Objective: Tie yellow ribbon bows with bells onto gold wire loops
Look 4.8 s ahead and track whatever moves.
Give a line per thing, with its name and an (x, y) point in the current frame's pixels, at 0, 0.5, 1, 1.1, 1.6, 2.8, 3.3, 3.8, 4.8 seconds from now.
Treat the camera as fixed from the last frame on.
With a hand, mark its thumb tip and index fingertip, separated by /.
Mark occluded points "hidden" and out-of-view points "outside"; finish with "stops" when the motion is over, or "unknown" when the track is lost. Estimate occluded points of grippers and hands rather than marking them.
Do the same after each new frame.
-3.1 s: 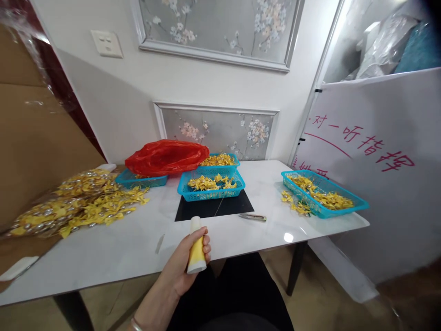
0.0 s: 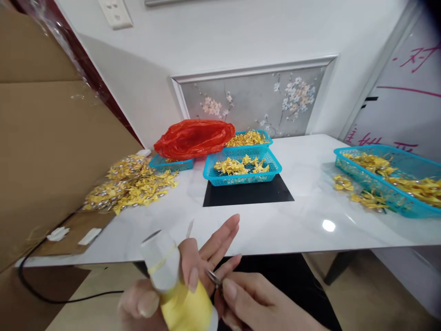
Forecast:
yellow thread spool: hidden hidden (183, 282) (171, 271) (154, 274) (23, 216) (48, 215) (78, 215) (78, 215)
metal thread snips: (215, 279) (214, 279) (223, 286) (249, 248) (276, 197) (286, 195) stops
right hand: (220, 278)/(222, 316) (222, 275)/(228, 309) (233, 276)/(235, 323) (254, 242)/(241, 253) (279, 200)/(276, 196) unknown

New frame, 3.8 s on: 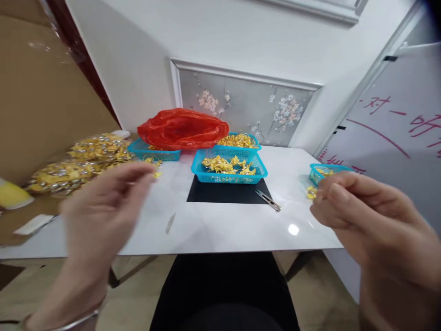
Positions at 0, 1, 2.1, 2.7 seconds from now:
cut length of yellow thread: hidden hidden (267, 268) (249, 280)
right hand: (323, 188)/(320, 200) (351, 221)/(348, 234) (283, 261)/(280, 282) (259, 284)/(251, 251)

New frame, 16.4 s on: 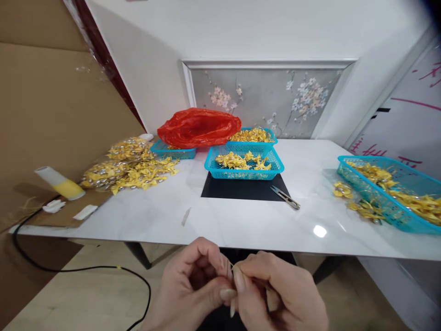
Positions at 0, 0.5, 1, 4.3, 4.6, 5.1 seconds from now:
cut length of yellow thread: (232, 270) (230, 271) (227, 275) (260, 275) (235, 281) (239, 252)
left hand: (246, 292)/(224, 276) (248, 304)/(224, 278) (244, 300)/(222, 283) (219, 233)/(222, 255) (226, 239)/(225, 256) (217, 240)/(228, 237)

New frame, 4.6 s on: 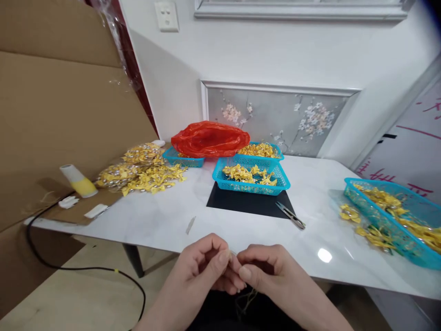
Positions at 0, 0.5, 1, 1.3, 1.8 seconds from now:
cut length of yellow thread: (243, 294) (246, 265) (239, 266) (247, 269) (243, 266)
left hand: (235, 249)/(233, 267) (226, 250)/(235, 249) (235, 252)/(230, 270) (239, 264)/(243, 259) (240, 254)/(231, 284)
right hand: (232, 266)/(232, 287) (248, 255)/(246, 273) (250, 262)/(246, 278) (256, 262)/(251, 280) (255, 260)/(251, 274)

